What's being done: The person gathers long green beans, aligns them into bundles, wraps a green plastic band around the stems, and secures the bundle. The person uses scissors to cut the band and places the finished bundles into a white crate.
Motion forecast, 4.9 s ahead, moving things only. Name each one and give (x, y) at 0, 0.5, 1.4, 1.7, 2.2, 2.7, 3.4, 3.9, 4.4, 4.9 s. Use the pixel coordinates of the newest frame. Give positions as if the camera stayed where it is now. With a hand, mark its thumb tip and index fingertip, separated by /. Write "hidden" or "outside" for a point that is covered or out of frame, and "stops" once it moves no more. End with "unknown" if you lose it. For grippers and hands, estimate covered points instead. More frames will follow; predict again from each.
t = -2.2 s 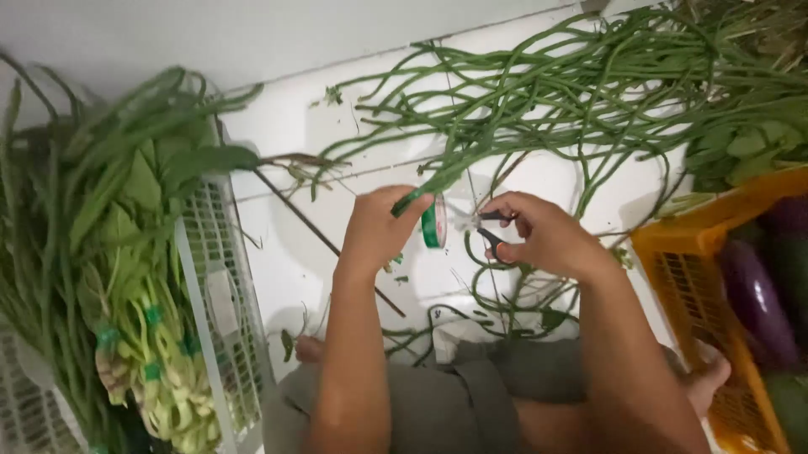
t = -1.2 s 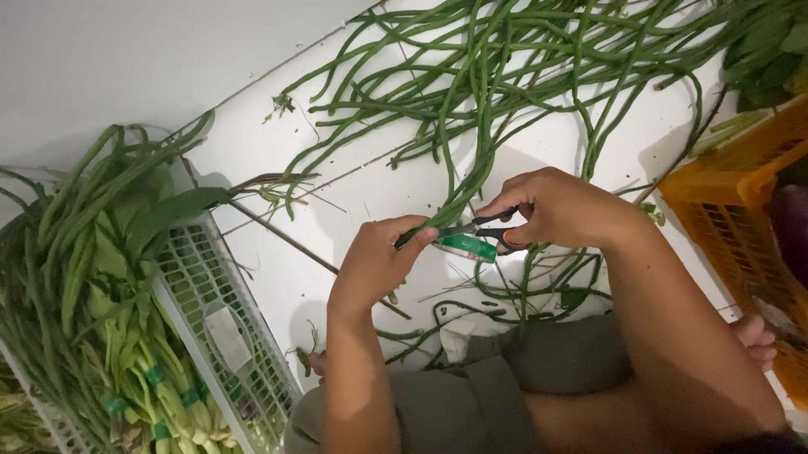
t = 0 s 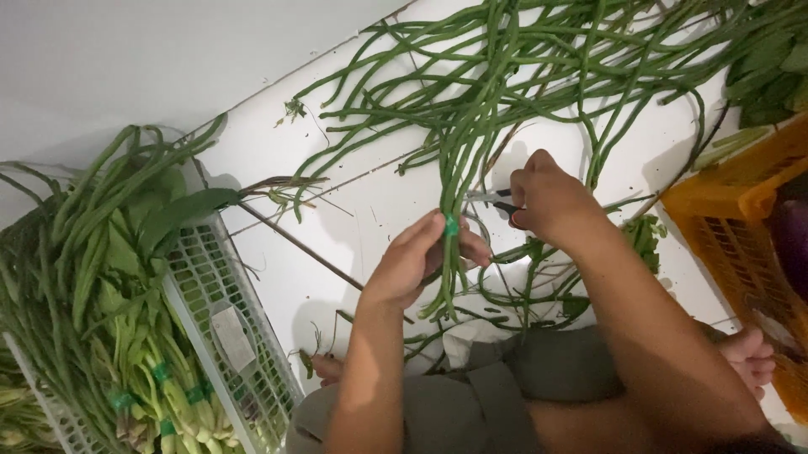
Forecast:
black and orange scissors: (500, 201) (502, 207) (477, 194) stops
bundle of long green beans: (468, 139) (483, 141) (548, 245) (345, 273) (142, 317) (148, 313) (125, 295) (126, 316) (88, 271) (88, 271)
left hand: (436, 208)/(464, 227) (467, 214)/(472, 245) (427, 442)/(428, 438) outside outside outside outside outside outside (297, 257)/(319, 265)
right hand: (516, 221)/(521, 210) (510, 187)/(499, 169) (697, 105)/(683, 120) (303, 195)/(300, 192) outside (157, 396)/(166, 359) (139, 423)/(127, 404) outside (306, 284)/(297, 268) (521, 192)/(511, 175)

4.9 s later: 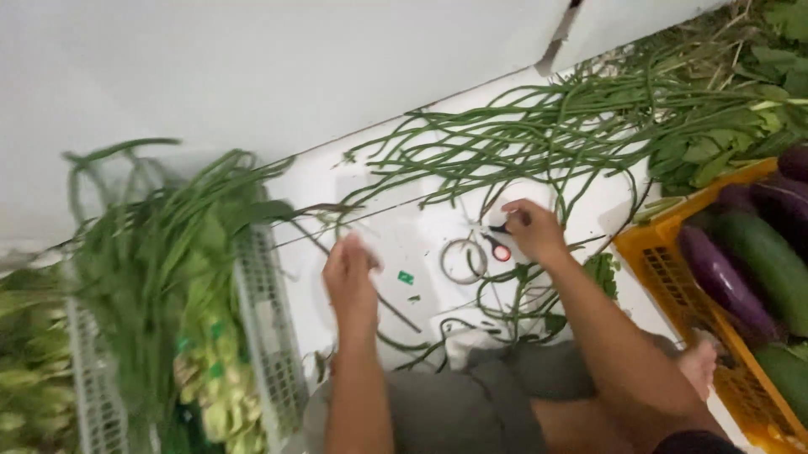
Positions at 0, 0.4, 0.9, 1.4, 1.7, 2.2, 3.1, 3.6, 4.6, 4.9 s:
bundle of long green beans: hidden (460, 195) (465, 210) (441, 220) (386, 245) (427, 224) (397, 234) (434, 230) (428, 231) (412, 229)
left hand: (355, 241)/(370, 250) (475, 230)/(468, 222) (454, 221)/(458, 220) (385, 209)/(410, 204) (327, 218)/(332, 204) (425, 225)/(440, 225) (376, 208)/(393, 209) (436, 217)/(445, 218) (434, 222)/(447, 233) (416, 215)/(431, 224)
right hand: (512, 224)/(504, 212) (492, 203)/(484, 183) (494, 215)/(493, 213) (478, 225)/(474, 216) (476, 277)/(460, 279) (479, 213)/(470, 198) (460, 237)/(451, 238) (440, 253)/(441, 233) (485, 211)/(477, 185) (493, 214)/(487, 207)

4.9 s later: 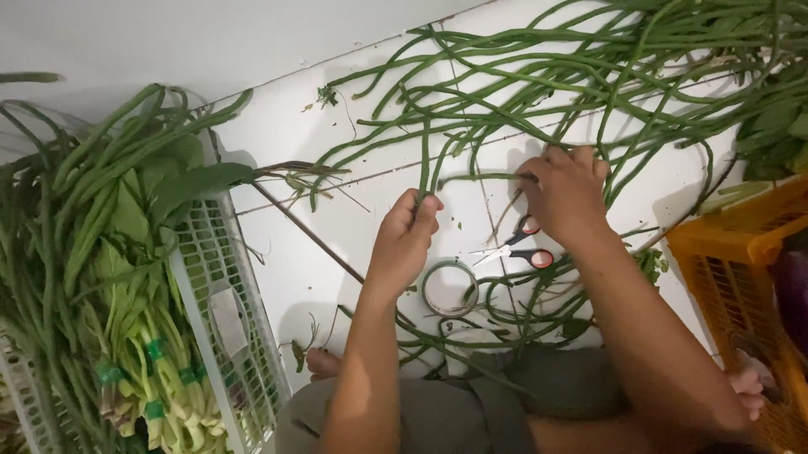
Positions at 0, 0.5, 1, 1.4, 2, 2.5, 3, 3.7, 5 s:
bundle of long green beans: (418, 214) (437, 236) (424, 280) (397, 293) (428, 272) (409, 268) (416, 284) (414, 282) (402, 258)
left hand: (426, 198)/(445, 208) (405, 188)/(446, 202) (352, 197)/(378, 217) (403, 196)/(420, 201) (395, 196)/(416, 207) (355, 186)/(385, 191) (415, 187)/(440, 204) (383, 178)/(399, 183) (202, 231)/(244, 252)
right hand: (527, 190)/(520, 178) (459, 264)/(459, 267) (425, 334)/(418, 331) (502, 205)/(505, 171) (521, 206)/(499, 195) (476, 300)/(476, 310) (527, 196)/(541, 165) (486, 277)/(457, 237) (517, 269)/(491, 253)

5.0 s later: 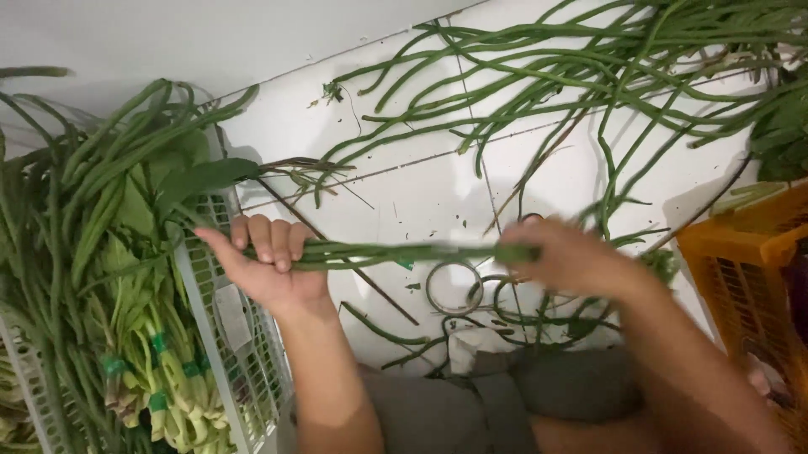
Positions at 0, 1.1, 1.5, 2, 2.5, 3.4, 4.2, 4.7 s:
green tape roll: (454, 286) (452, 277) (475, 218) (478, 205) (480, 212) (482, 221) (489, 252) (488, 260)
bundle of long green beans: (398, 253) (421, 222) (425, 210) stops
left hand: (194, 231)/(237, 251) (274, 199)/(297, 217) (327, 205)/(310, 188) (456, 205)/(459, 193) (482, 217)/(470, 197) (482, 231)/(481, 210) (479, 261)/(472, 240) (484, 261)/(466, 248)
right hand: (518, 262)/(491, 246) (459, 264)/(450, 253) (476, 222)/(475, 203) (495, 222)/(499, 194) (486, 224)/(488, 199) (489, 229)/(492, 200) (497, 250)/(489, 216) (493, 252)/(485, 218)

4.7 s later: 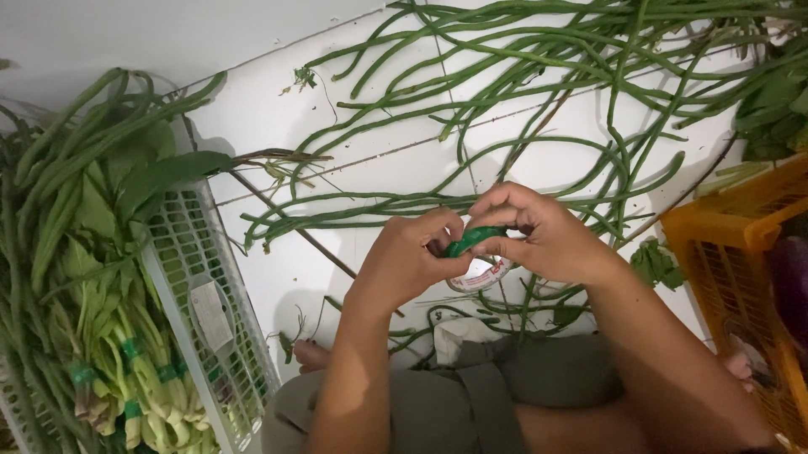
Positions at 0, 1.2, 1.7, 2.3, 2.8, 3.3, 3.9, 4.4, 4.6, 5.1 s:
green tape roll: (477, 257) (492, 252) (496, 246) (495, 260) (500, 265) (467, 250) (469, 232) (471, 242) (478, 266) (465, 254)
bundle of long green beans: (410, 206) (410, 206) (410, 206) (410, 206) (410, 206) (410, 206) (410, 206) (402, 210) (409, 203) (389, 160)
left hand: (473, 258)/(455, 244) (475, 264)/(465, 242) (478, 251)/(461, 255) (464, 256)/(470, 254) (466, 244)/(462, 247) (429, 202)/(438, 204) (416, 193)/(409, 175) (336, 236)/(330, 223) (335, 227)/(327, 230) (381, 196)/(391, 194)
right hand: (482, 249)/(474, 213) (496, 244)/(486, 205) (499, 239)/(495, 200) (498, 258)/(482, 215) (499, 234)/(489, 218) (472, 216)/(454, 214) (479, 198)/(473, 205) (472, 214)/(470, 214) (470, 234)/(465, 237) (468, 243)/(460, 250)

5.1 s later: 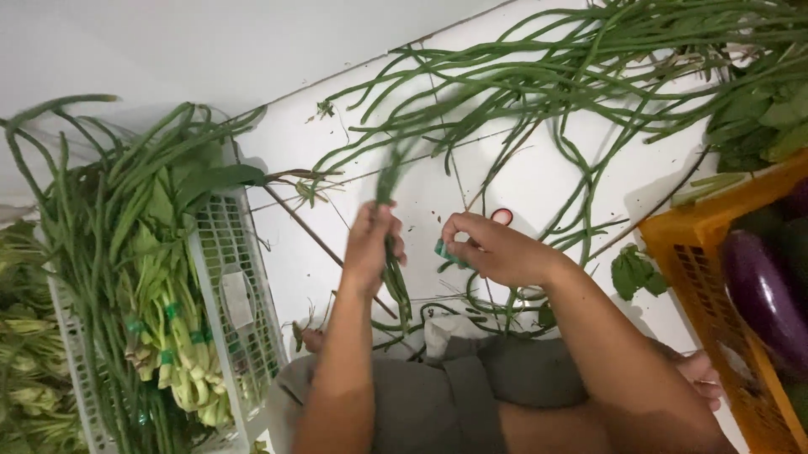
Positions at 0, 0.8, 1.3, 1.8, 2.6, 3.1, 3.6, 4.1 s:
green tape roll: (452, 252) (471, 241) (473, 234) (469, 230) (479, 220) (477, 218) (470, 217) (475, 223)
bundle of long green beans: (390, 177) (443, 181) (450, 177) (455, 172) (452, 169) (446, 166) (440, 166) (448, 168)
left hand: (383, 206)/(393, 205) (440, 252)/(433, 190) (447, 230)/(442, 193) (437, 226)/(443, 211) (462, 241)/(445, 211) (447, 227)/(450, 215) (451, 230)/(453, 216) (442, 232)/(449, 236)
right hand: (454, 242)/(449, 249) (454, 242)/(456, 240) (450, 232)/(463, 212) (442, 228)/(460, 238) (452, 213)/(463, 226) (458, 210)/(461, 227) (454, 217)/(455, 224) (455, 217)/(458, 232)

